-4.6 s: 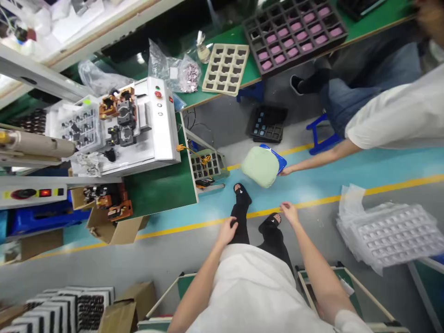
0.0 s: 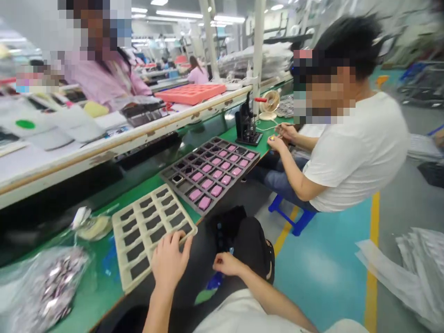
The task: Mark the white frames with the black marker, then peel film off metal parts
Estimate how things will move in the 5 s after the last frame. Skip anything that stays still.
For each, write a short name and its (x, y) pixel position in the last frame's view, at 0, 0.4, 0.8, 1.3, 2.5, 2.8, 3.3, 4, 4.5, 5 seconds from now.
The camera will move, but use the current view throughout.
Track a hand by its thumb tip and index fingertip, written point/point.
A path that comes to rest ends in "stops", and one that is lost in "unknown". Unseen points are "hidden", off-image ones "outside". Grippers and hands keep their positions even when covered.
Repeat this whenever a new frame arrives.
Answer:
beige compartment tray: (151, 231) (153, 223) (150, 218) (143, 219) (128, 188) (133, 181) (152, 179) (164, 181) (181, 184) (187, 186)
blue film scraps: (110, 259) (110, 259) (110, 259) (110, 259) (117, 238) (111, 234) (99, 237) stops
left hand: (190, 237)/(185, 239) (189, 230)/(185, 233) (184, 229)/(181, 222) (133, 269)/(128, 258) (142, 231)/(131, 221) (122, 224)/(124, 217) (109, 208)/(113, 212) (118, 202)/(116, 223) (193, 214)/(195, 199) (177, 215)/(180, 202)
right hand: (214, 270)/(216, 269) (216, 242)/(219, 246) (167, 222)/(165, 224) (165, 235)/(166, 229) (157, 217)/(163, 215) (161, 212)/(170, 212) (171, 207)/(179, 210) (194, 204)/(200, 201) (204, 197)/(206, 194) (211, 197)/(210, 193)

